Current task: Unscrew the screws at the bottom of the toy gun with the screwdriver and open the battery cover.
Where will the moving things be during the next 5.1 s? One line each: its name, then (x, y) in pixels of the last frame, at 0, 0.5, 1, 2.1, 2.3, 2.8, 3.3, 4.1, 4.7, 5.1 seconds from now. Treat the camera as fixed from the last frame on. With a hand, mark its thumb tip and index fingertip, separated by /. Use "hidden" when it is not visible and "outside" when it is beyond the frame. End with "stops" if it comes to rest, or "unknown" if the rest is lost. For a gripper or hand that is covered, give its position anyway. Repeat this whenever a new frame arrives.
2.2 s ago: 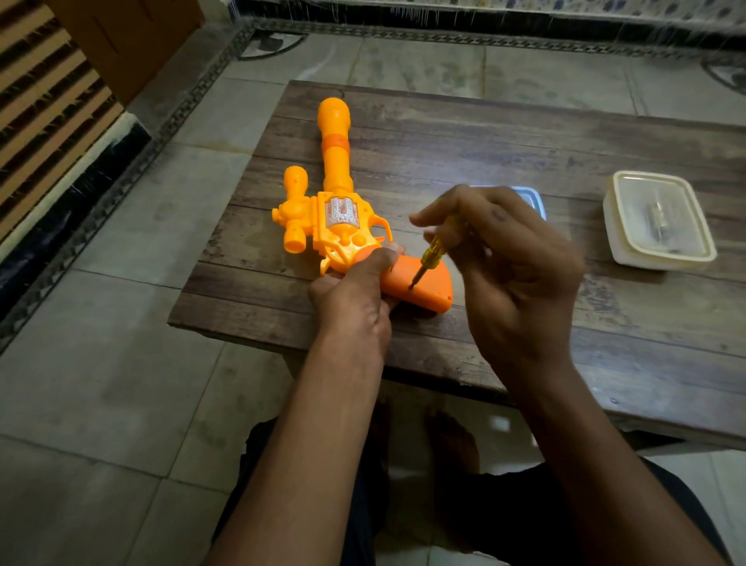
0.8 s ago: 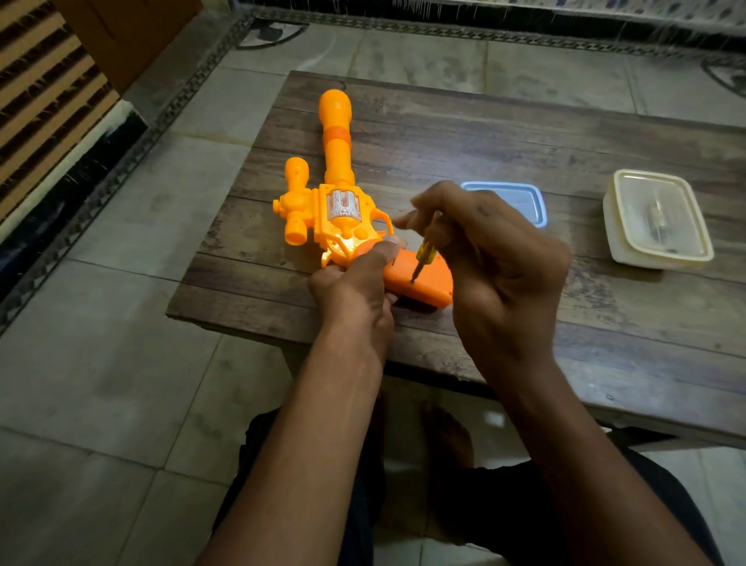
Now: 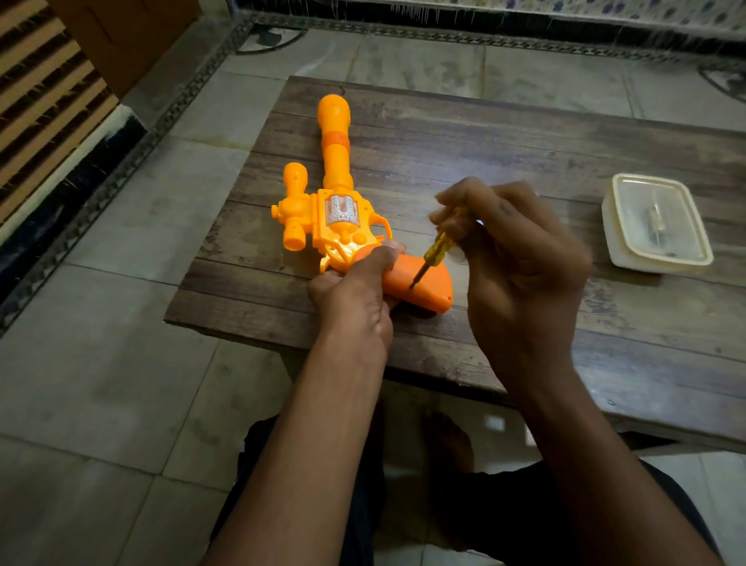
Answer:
yellow screwdriver: (438, 249) (433, 248) (434, 250) (437, 248) (434, 250) (438, 240) (434, 243) (438, 242) (440, 241) (440, 233)
right hand: (459, 221)/(445, 201) (459, 223)/(437, 198) (451, 221)/(436, 203) (455, 221)/(445, 188) (443, 220)/(438, 200) (460, 212)/(447, 184) (452, 212)/(439, 196) (451, 212)/(446, 187) (445, 211)/(448, 182) (460, 215)/(456, 167)

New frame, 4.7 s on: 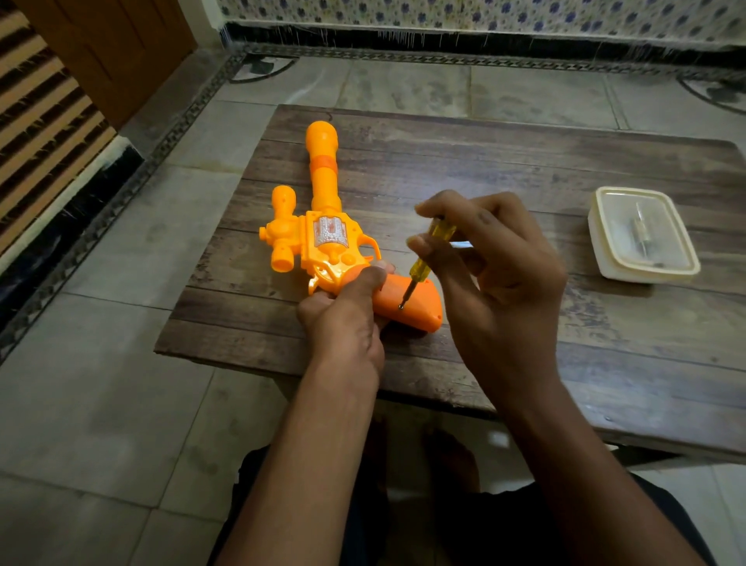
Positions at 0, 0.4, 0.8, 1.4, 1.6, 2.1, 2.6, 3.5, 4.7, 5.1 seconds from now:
orange toy gun: (331, 238) (330, 238) (331, 238) (331, 238) (331, 237) (331, 239) (331, 237) (330, 238) (330, 238) (304, 237)
yellow screwdriver: (423, 264) (424, 256) (426, 261) (424, 263) (421, 266) (423, 261) (427, 261) (422, 259) (430, 260) (416, 244)
orange battery cover: (416, 301) (416, 300) (416, 301) (415, 300) (416, 301) (416, 301) (416, 301) (415, 302) (416, 300) (386, 300)
small metal screw: (401, 308) (402, 308) (401, 309) (400, 308) (401, 309) (400, 309) (401, 309) (400, 309) (400, 307) (369, 307)
left hand: (393, 265)/(357, 261) (394, 265)/(361, 259) (394, 265)/(355, 261) (395, 264)/(357, 260) (393, 263)/(353, 261) (394, 266)/(359, 259) (394, 267)/(359, 261) (392, 266)/(358, 260) (396, 263)/(354, 260) (368, 264)/(342, 262)
right hand: (427, 235)/(428, 206) (442, 237)/(435, 191) (448, 235)/(435, 201) (446, 238)/(434, 200) (427, 236)/(427, 206) (442, 239)/(437, 194) (449, 233)/(438, 195) (424, 241)/(430, 193) (447, 238)/(454, 187) (417, 240)/(417, 230)

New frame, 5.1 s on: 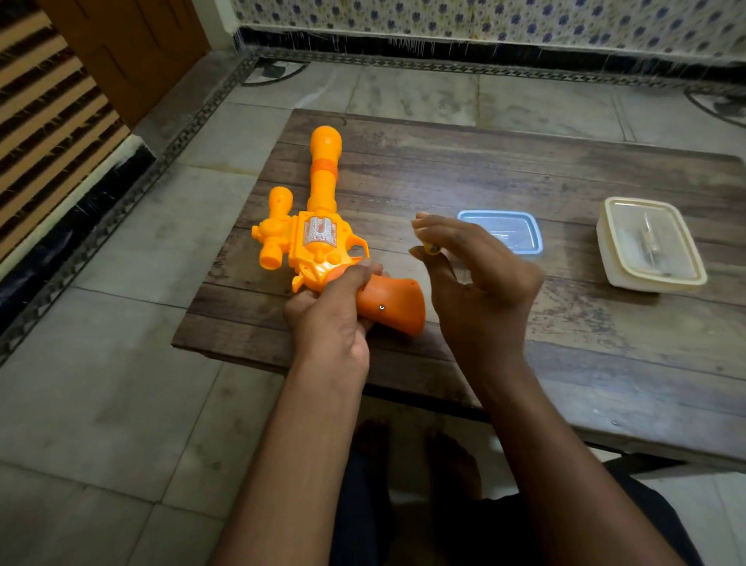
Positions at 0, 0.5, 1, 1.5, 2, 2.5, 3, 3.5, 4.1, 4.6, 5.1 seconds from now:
orange toy gun: (321, 238) (306, 235) (306, 231) (382, 200) (419, 204) (415, 190) (407, 187) (407, 191) (419, 198) stops
yellow screwdriver: (431, 247) (393, 198) (397, 199) (401, 226) stops
orange battery cover: (397, 301) (379, 301) (377, 298) hidden hidden hidden hidden hidden hidden hidden hidden
small metal screw: (381, 308) (364, 307) (363, 304) hidden hidden hidden hidden hidden hidden hidden hidden
left hand: (382, 266)/(356, 263) (352, 262)/(333, 257) (349, 255)/(337, 246) (410, 239)/(388, 213) (438, 239)/(394, 214) (431, 228)/(391, 203) (417, 224)/(382, 205) (418, 226)/(385, 208) (429, 232)/(393, 212) stops
right hand: (432, 244)/(433, 234) (407, 231)/(386, 229) (393, 250)/(380, 243) (416, 276)/(396, 272) (408, 297)/(381, 280) (408, 288)/(380, 266) (399, 297)/(383, 268) (398, 297)/(385, 272) (403, 313)/(386, 273) (413, 314)/(389, 282) (405, 314)/(397, 283)

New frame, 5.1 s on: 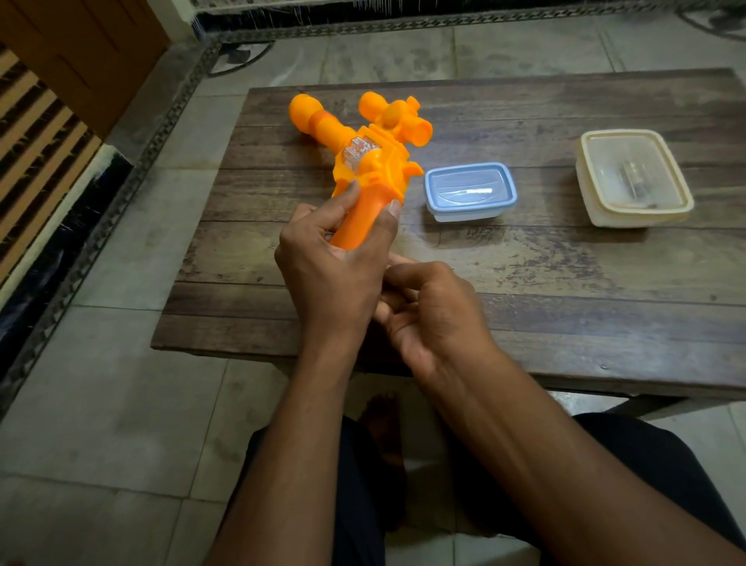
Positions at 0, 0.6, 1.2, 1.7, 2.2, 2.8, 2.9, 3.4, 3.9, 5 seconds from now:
orange toy gun: (367, 161) (342, 158) (279, 218) (277, 219) (280, 222) (286, 215) stops
orange battery cover: hidden hidden (362, 300) (356, 285) (358, 274) (342, 265) (338, 266) (340, 265) (357, 285) (491, 281)
left hand: (391, 198)/(352, 176) (359, 185)/(322, 186) (317, 249)/(319, 257) (316, 253)/(294, 245) (322, 253)/(311, 244) (320, 238)/(317, 244) (319, 238)/(316, 245) (324, 242)/(323, 249) (326, 240)/(316, 244) (325, 239)/(314, 243)
right hand: (374, 284)/(360, 253) (399, 271)/(408, 276) (427, 288)/(448, 288) (434, 259)/(452, 283) (369, 293)/(366, 250) (356, 283)/(350, 237) (359, 282)/(353, 238) (358, 305)/(378, 303) (388, 301)/(383, 289) (509, 281)/(489, 273)

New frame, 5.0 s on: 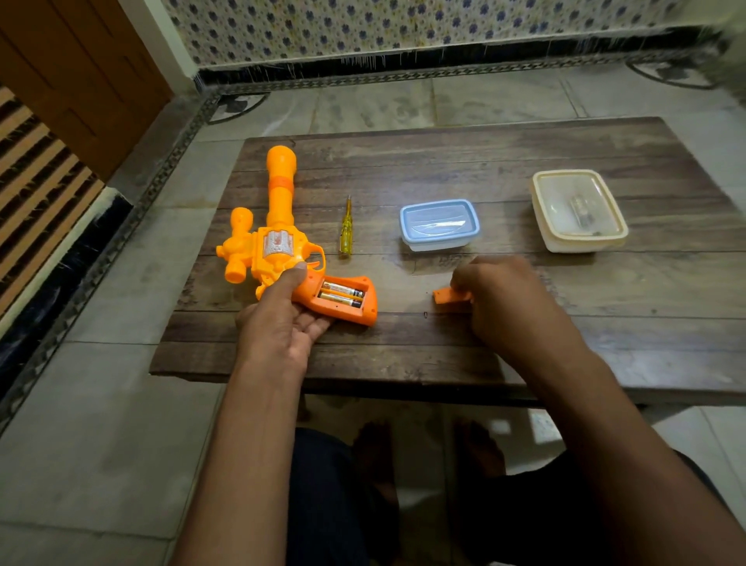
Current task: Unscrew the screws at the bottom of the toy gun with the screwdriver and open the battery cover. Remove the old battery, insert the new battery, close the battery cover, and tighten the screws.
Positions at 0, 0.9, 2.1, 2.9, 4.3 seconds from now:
yellow screwdriver: (346, 229) (346, 229) (372, 239) (356, 225) (339, 223)
orange battery cover: (451, 299) (467, 300) stops
AA battery: (343, 289) (334, 287) (325, 289) stops
left hand: (311, 268)/(301, 272) (300, 265)/(292, 272) (291, 263)/(284, 268) (293, 261)/(283, 270) (300, 263)/(295, 268)
right hand: (474, 301)/(457, 294) (365, 256)/(351, 243) (384, 217)/(378, 195) (339, 228)/(365, 175) (318, 215)/(340, 185)

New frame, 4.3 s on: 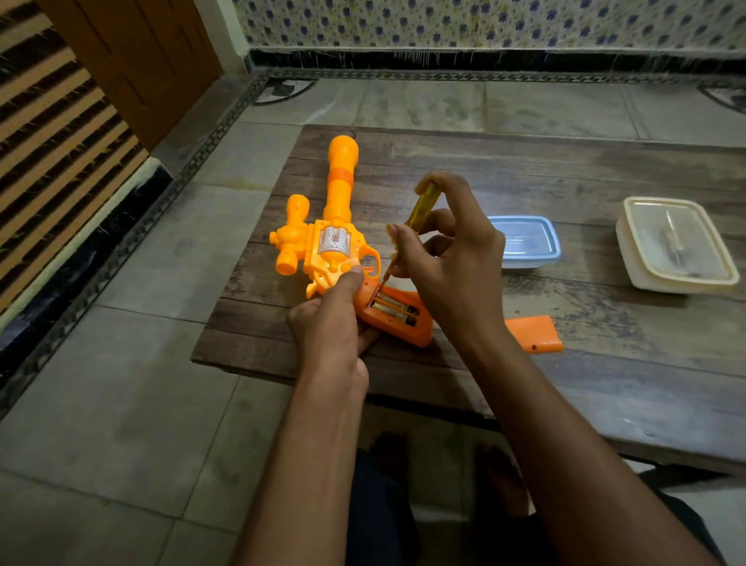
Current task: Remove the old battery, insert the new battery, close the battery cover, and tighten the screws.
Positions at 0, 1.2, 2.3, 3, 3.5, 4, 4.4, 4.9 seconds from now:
yellow screwdriver: (410, 229) (358, 206) (396, 257) (390, 212) (450, 237) (437, 244) (435, 254) (493, 268)
AA battery: (397, 305) (402, 299) hidden hidden (415, 213) stops
right hand: (395, 220)/(424, 190) (347, 218)/(341, 172) (384, 283)/(391, 277) (392, 233)/(401, 229) (428, 252)/(439, 232) (416, 261)/(441, 198) (418, 271)/(435, 221) (471, 266)/(519, 242)

